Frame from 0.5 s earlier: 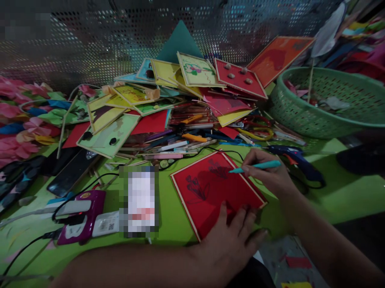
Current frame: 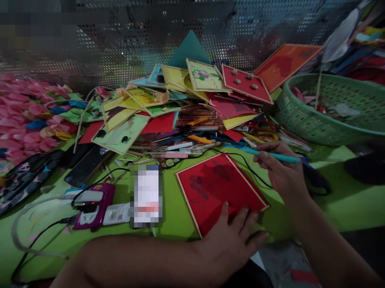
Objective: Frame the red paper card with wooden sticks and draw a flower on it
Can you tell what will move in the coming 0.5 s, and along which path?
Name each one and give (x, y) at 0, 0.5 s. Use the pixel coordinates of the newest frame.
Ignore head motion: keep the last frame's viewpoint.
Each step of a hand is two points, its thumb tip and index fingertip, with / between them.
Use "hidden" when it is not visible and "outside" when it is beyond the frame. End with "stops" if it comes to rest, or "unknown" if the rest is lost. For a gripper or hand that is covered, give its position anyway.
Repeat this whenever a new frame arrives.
left hand: (248, 243)/(265, 234) (250, 242)/(267, 226)
right hand: (258, 153)/(259, 149) (270, 149)/(265, 148)

